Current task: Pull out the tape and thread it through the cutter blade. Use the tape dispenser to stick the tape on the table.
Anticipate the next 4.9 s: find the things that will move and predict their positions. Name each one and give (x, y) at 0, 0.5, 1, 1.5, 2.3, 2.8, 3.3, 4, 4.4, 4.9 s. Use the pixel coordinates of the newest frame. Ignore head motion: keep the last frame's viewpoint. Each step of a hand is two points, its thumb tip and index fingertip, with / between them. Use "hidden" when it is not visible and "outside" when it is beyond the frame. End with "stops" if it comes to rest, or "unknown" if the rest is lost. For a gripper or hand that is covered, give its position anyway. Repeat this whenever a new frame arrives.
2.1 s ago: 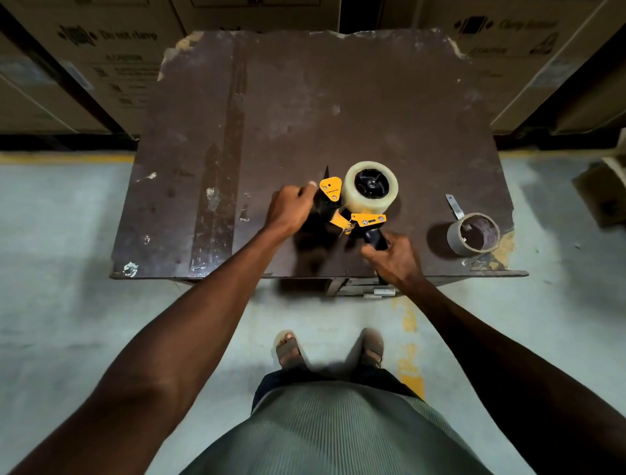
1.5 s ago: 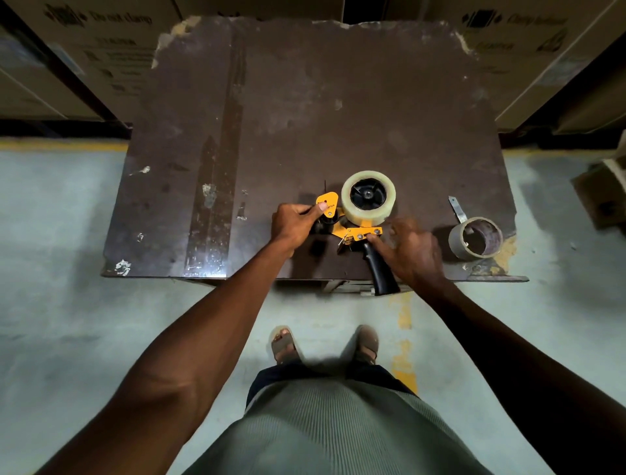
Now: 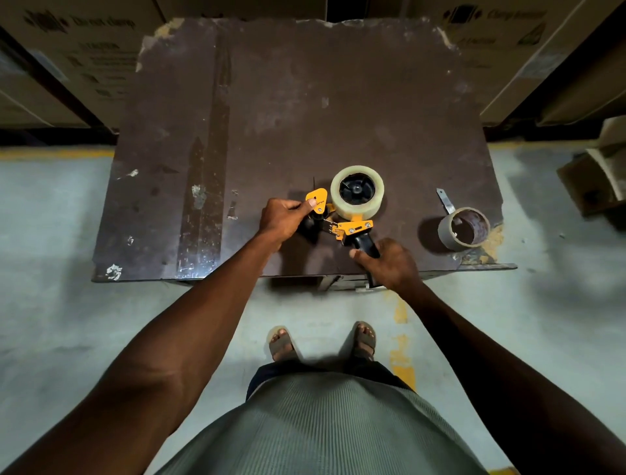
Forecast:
yellow and black tape dispenser with clear tape roll: (346, 213) (347, 213) (355, 216) (364, 239) (349, 256) (356, 255) (345, 254) (360, 275) (388, 302) (395, 310)
left hand: (315, 199)/(310, 207) (316, 199)/(308, 205) (315, 183)/(310, 200) (321, 235)/(320, 232) (306, 230)/(304, 229) (313, 266)/(321, 229) (324, 275)/(320, 229) (324, 276)/(320, 229) (323, 276)/(322, 226) (337, 283)/(357, 257)
right hand: (351, 251)/(367, 256) (351, 254)/(353, 256) (359, 262)/(363, 262) (376, 281)/(386, 278) (358, 299)/(369, 290) (359, 301)/(358, 301) (347, 291)/(353, 277) (371, 313)/(377, 304) (397, 341)/(405, 338) (405, 348)/(410, 345)

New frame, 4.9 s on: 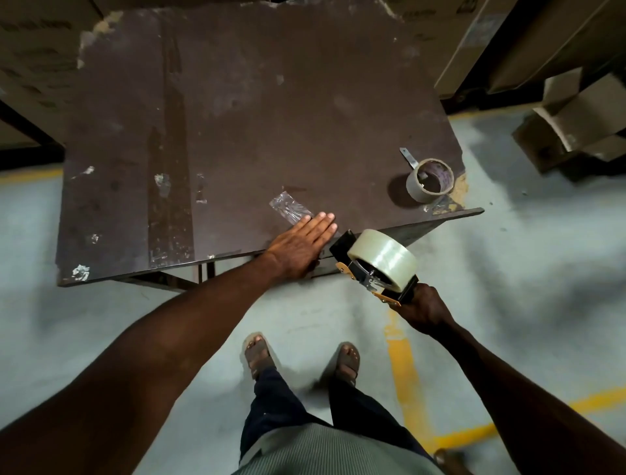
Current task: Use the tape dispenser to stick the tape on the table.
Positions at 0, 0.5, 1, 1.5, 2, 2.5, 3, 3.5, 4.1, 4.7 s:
yellow and black tape dispenser with clear tape roll: (377, 268) (377, 267) (379, 258) (396, 290) (410, 286) (405, 252) (355, 175) (311, 122) (314, 126) (312, 132)
left hand: (316, 250)/(332, 222) (315, 260)/(328, 218) (318, 268)/(329, 218) (319, 274)/(327, 220) (327, 282)/(333, 224) (329, 293)/(330, 241) (298, 260)/(281, 213) (273, 220)/(256, 180) (291, 196)/(268, 160) (278, 152)/(258, 133)
right hand: (391, 302)/(395, 300) (391, 302)/(392, 300) (395, 307)/(395, 304) (418, 331)/(420, 321) (426, 326)/(425, 319) (407, 302)/(417, 305) (338, 219)/(345, 227) (300, 163)/(300, 162) (301, 156)/(311, 171) (310, 164)/(315, 172)

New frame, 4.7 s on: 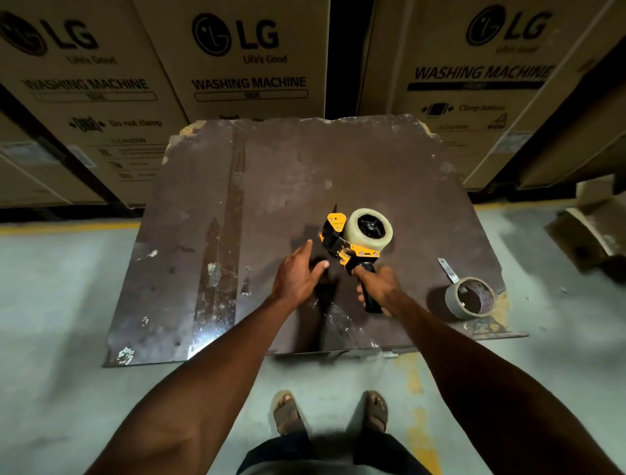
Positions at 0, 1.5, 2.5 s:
left hand: (325, 261)/(308, 239) (340, 258)/(328, 245) (323, 248)/(321, 247)
right hand: (353, 272)/(357, 280) (358, 279)/(360, 286) (355, 278)/(363, 296)

